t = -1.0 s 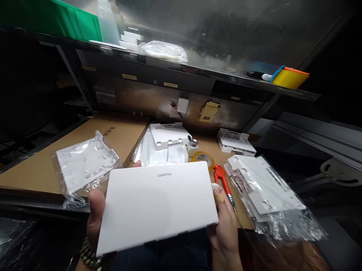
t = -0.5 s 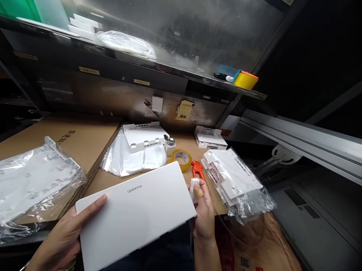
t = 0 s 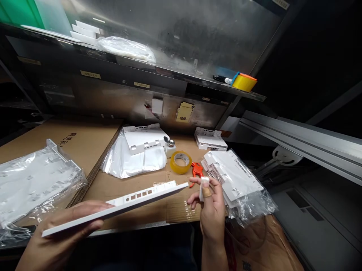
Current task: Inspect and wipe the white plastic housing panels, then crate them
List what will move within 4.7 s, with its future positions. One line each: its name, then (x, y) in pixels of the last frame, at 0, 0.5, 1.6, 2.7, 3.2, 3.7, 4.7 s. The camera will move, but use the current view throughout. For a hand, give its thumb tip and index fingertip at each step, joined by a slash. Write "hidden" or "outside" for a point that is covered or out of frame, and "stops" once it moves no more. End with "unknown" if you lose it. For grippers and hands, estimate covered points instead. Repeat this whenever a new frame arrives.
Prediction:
white plastic housing panel: (119, 207) (135, 208) (132, 209) (128, 207) (124, 209) (139, 184) (125, 191)
small white wipe: (204, 186) (193, 190) (160, 196) (202, 173) (177, 188) (174, 195) (116, 233)
left hand: (105, 214)/(104, 211) (115, 222)/(115, 221) (122, 230)/(131, 225) (116, 226)/(119, 224) (121, 222)/(119, 221) (104, 184)/(119, 173) (96, 191)/(99, 170)
right hand: (204, 182)/(202, 181) (195, 185)/(188, 185) (164, 200)/(161, 198) (200, 178)/(200, 175) (177, 191)/(173, 185) (175, 199)/(173, 195) (128, 230)/(119, 228)

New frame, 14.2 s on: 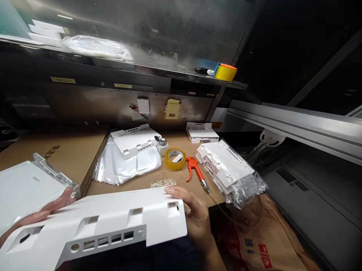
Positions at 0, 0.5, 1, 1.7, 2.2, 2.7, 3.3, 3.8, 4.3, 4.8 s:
white plastic housing panel: (102, 226) (122, 224) (137, 215) (147, 199) (145, 201) (139, 207) (140, 210) (141, 209) (117, 196) (125, 185)
small white wipe: (177, 157) (177, 157) (177, 157) (177, 157) (177, 157) (177, 157) (177, 157) (177, 157) (174, 157) (163, 140)
right hand: (171, 207)/(169, 194) (178, 204)/(177, 191) (182, 202)/(181, 188) (195, 205)/(200, 186) (196, 210)/(192, 193) (195, 215)/(191, 193) (193, 201)/(190, 192) (189, 196)/(184, 190) (169, 156)/(170, 154) (163, 139)/(165, 140)

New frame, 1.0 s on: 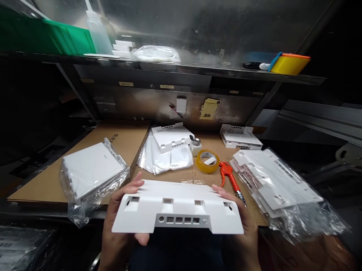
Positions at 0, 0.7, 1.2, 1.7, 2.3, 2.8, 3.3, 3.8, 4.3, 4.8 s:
white plastic housing panel: (178, 209) (185, 196) (182, 196) (177, 200) (178, 204) (179, 203) (159, 185) (164, 176) (159, 175) (162, 182)
small white wipe: (210, 160) (210, 160) (210, 160) (210, 160) (210, 160) (210, 160) (206, 159) (198, 140) (191, 145) (163, 189)
left hand: (145, 230)/(135, 191) (136, 210)/(148, 188) (133, 219)/(145, 189) (132, 200)/(138, 188) (154, 201)/(157, 203) (159, 206)/(158, 207) (153, 194)/(150, 189) (159, 191)/(163, 181) (154, 192)/(156, 183) (156, 202)/(163, 193)
right hand: (220, 209)/(220, 195) (235, 218)/(244, 198) (236, 224)/(230, 203) (236, 230)/(230, 203) (232, 212)/(230, 202) (227, 206)/(222, 197) (201, 157)/(203, 155) (198, 139)/(199, 140) (190, 146)/(189, 145) (174, 184)/(170, 181)

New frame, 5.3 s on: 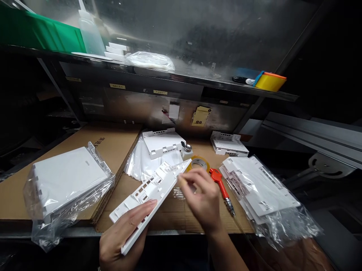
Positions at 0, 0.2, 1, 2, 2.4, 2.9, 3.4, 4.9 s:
white plastic housing panel: (153, 197) (152, 194) (152, 207) (155, 197) (160, 199) (152, 185) (147, 186) hidden
small white wipe: (179, 178) (158, 204) (192, 188) (155, 213) (181, 191) (161, 222) (130, 239) (197, 173)
left hand: (146, 218)/(154, 208) (146, 220)/(155, 208) (148, 217)/(150, 209) (150, 217)/(161, 208) (150, 213)/(150, 198) (133, 184)/(144, 176) (134, 183)/(125, 168) unknown
right hand: (178, 184)/(175, 184) (169, 200)/(163, 201) (195, 194)/(189, 187) (168, 206)/(163, 207) (182, 195)/(179, 192) (162, 225)/(157, 220) (141, 241)/(129, 235) (204, 178)/(200, 171)

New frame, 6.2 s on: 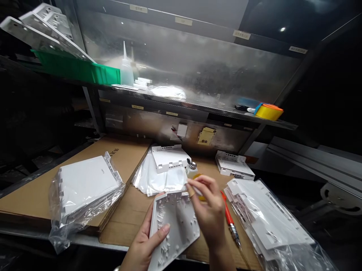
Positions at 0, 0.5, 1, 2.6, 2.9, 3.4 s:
white plastic housing panel: (174, 226) (198, 233) (216, 239) hidden hidden hidden
small white wipe: (187, 184) (206, 186) stops
clear plastic bag: (160, 178) (160, 178) (160, 178) (167, 178) (167, 172) hidden
right hand: (193, 187)/(190, 180) (205, 186)/(205, 181) (251, 248)/(233, 238) unknown

